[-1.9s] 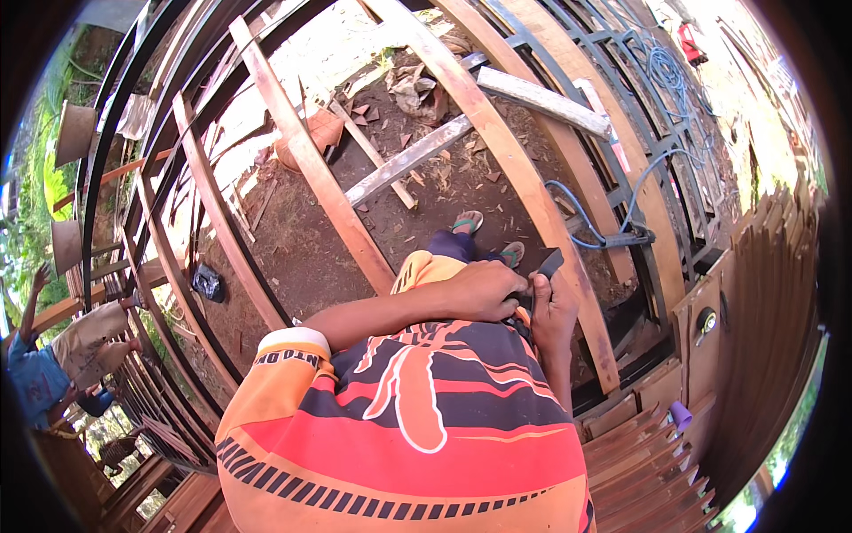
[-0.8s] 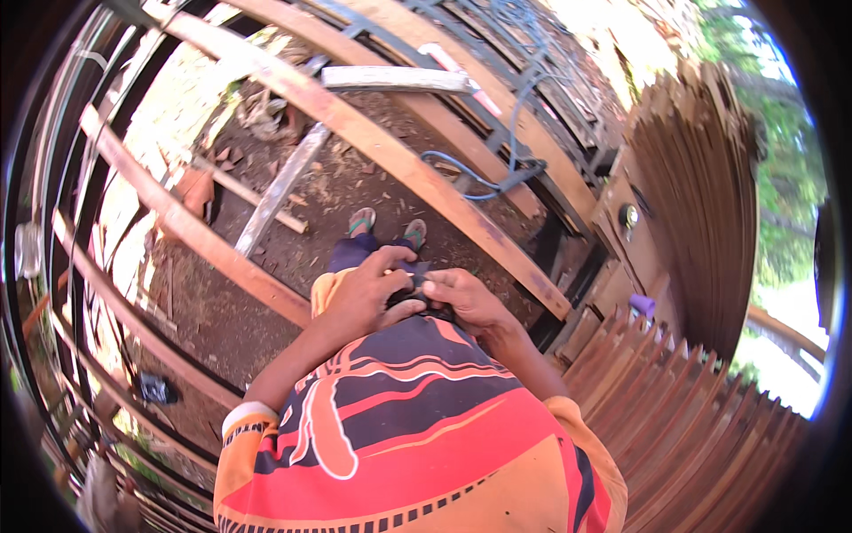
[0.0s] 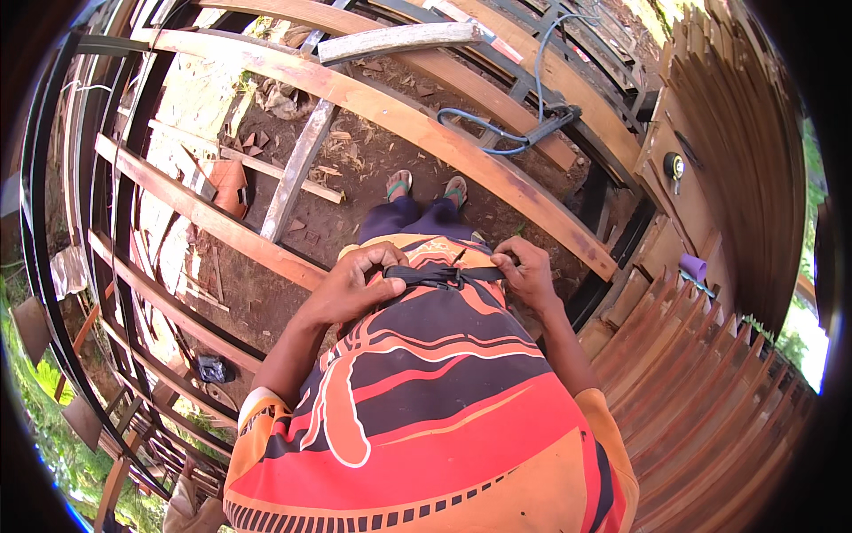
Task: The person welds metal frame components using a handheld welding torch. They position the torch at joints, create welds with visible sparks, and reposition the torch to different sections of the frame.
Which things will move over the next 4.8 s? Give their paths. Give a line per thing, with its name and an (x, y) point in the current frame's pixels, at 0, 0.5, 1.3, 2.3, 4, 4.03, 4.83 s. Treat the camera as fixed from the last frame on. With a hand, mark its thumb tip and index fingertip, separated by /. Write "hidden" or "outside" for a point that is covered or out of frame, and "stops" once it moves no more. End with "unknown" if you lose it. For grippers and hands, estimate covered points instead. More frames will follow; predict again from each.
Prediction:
left hand: (404, 282)/(390, 283) (345, 151)/(377, 134) (419, 227)/(439, 243) (423, 264)/(430, 240) (429, 295)/(428, 287) (426, 297)/(424, 289) (374, 281)/(364, 286)
right hand: (485, 263)/(495, 256) (472, 246)/(477, 253) (447, 211)/(448, 228) (445, 223)/(449, 225) (450, 243)/(446, 245) (451, 244)/(447, 245) (529, 123)/(541, 135)

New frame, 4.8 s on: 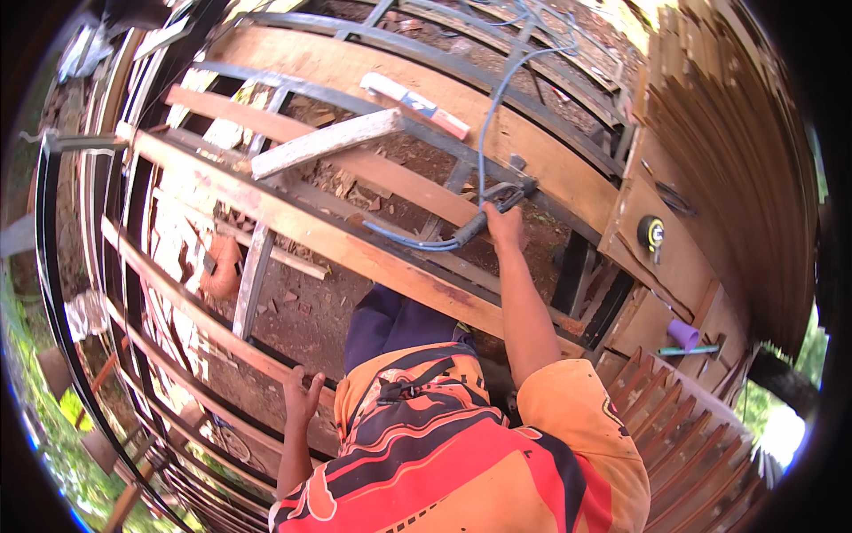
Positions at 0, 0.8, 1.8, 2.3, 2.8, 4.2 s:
black welding electrode holder with blue cable: (498, 208) (408, 338) (398, 316) (384, 315) (368, 232) (351, 194)
left hand: (324, 373)/(317, 375) (232, 345)/(238, 346) (276, 269)/(262, 269) (272, 256)/(255, 252) (312, 332)/(307, 328) (318, 288)/(276, 265)
right hand: (488, 203)/(507, 211) (449, 327)/(467, 282) (463, 342)/(469, 318) (449, 318)/(435, 279) (392, 247)/(337, 234) (355, 222)/(314, 209)

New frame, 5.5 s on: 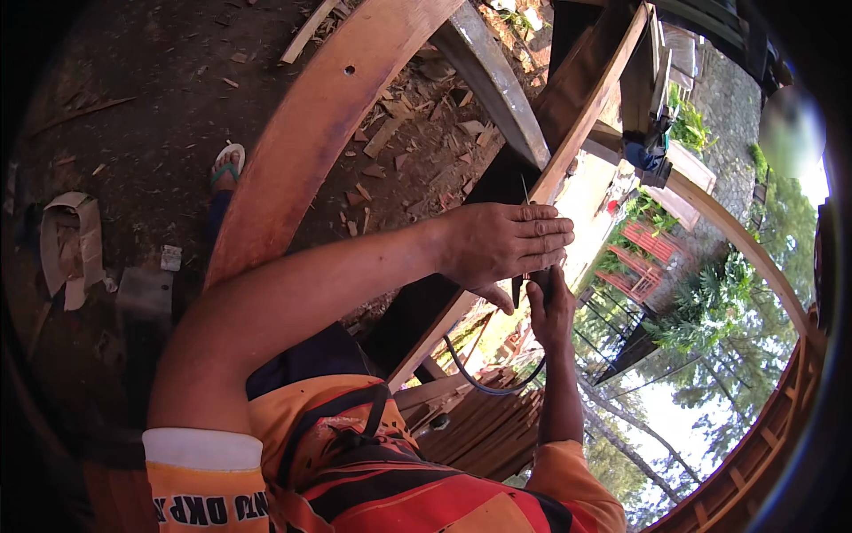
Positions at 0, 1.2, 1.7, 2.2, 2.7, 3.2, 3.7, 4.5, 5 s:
black welding electrode holder with blue cable: (539, 281) (546, 270) (536, 282) (543, 265) (541, 257) (546, 265) (542, 262) (539, 274) (547, 263)
left hand: (507, 311)/(562, 250) (524, 290)/(573, 221) (513, 314)/(572, 248) (509, 300)/(567, 235) (527, 290)/(567, 218) (521, 293)/(569, 225) (515, 307)/(574, 245) (502, 322)/(584, 274) (503, 305)/(573, 246)
right hand: (532, 284)/(550, 254) (549, 266)/(547, 249) (521, 280)/(530, 261) (535, 272)/(548, 250) (535, 270)/(546, 247) (540, 267)/(546, 251) (555, 260)/(542, 245) (547, 283)/(536, 272) (544, 269)/(544, 263)

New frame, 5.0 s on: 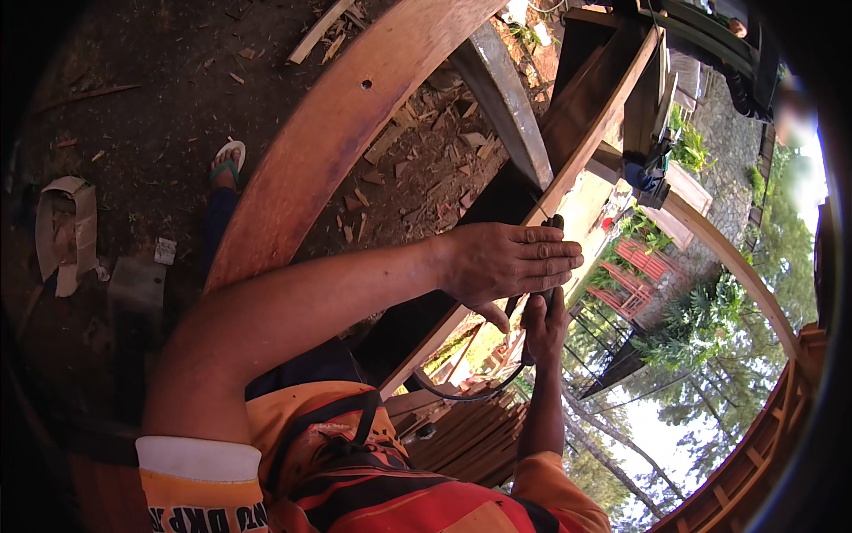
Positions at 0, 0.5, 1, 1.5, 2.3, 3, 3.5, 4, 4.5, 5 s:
left hand: (496, 328)/(570, 275) (515, 326)/(572, 257) (511, 315)/(577, 251) (504, 318)/(572, 257) (503, 321)/(562, 254) (523, 318)/(567, 235) (497, 326)/(556, 265) (505, 317)/(562, 251) (522, 311)/(572, 236) (498, 331)/(562, 267)

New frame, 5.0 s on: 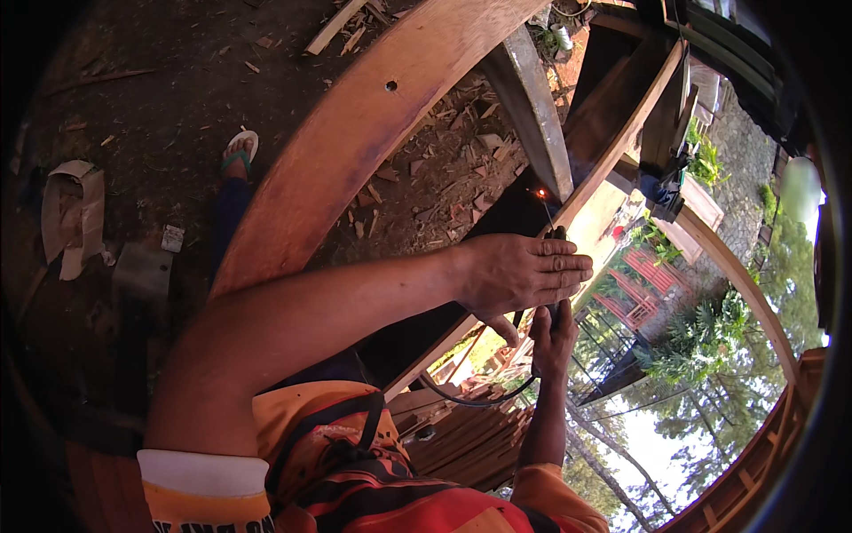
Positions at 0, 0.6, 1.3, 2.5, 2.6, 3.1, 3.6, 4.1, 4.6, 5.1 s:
left hand: (509, 342)/(578, 282) (530, 328)/(599, 256) (509, 339)/(574, 281) (542, 313)/(593, 242) (540, 314)/(593, 245) (513, 337)/(576, 270) (521, 332)/(581, 262) (521, 328)/(579, 258) (501, 340)/(569, 282) (512, 330)/(577, 267)

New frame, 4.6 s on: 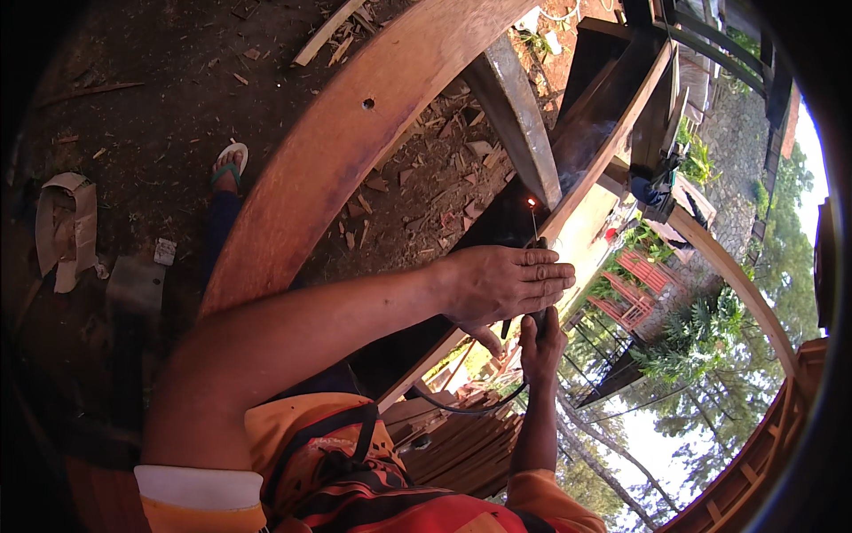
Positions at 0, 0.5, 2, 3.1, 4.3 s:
black welding electrode holder with blue cable: (538, 317) (538, 307) (538, 299) (538, 305) (490, 371)
left hand: (492, 350)/(558, 290) (502, 340)/(566, 275) (511, 333)/(568, 259) (504, 337)/(562, 273) (567, 243)/(614, 167)
right hand: (524, 318)/(538, 301) (526, 310)/(541, 295) (529, 308)/(542, 297) (529, 309)/(542, 295) (469, 382)/(476, 367)

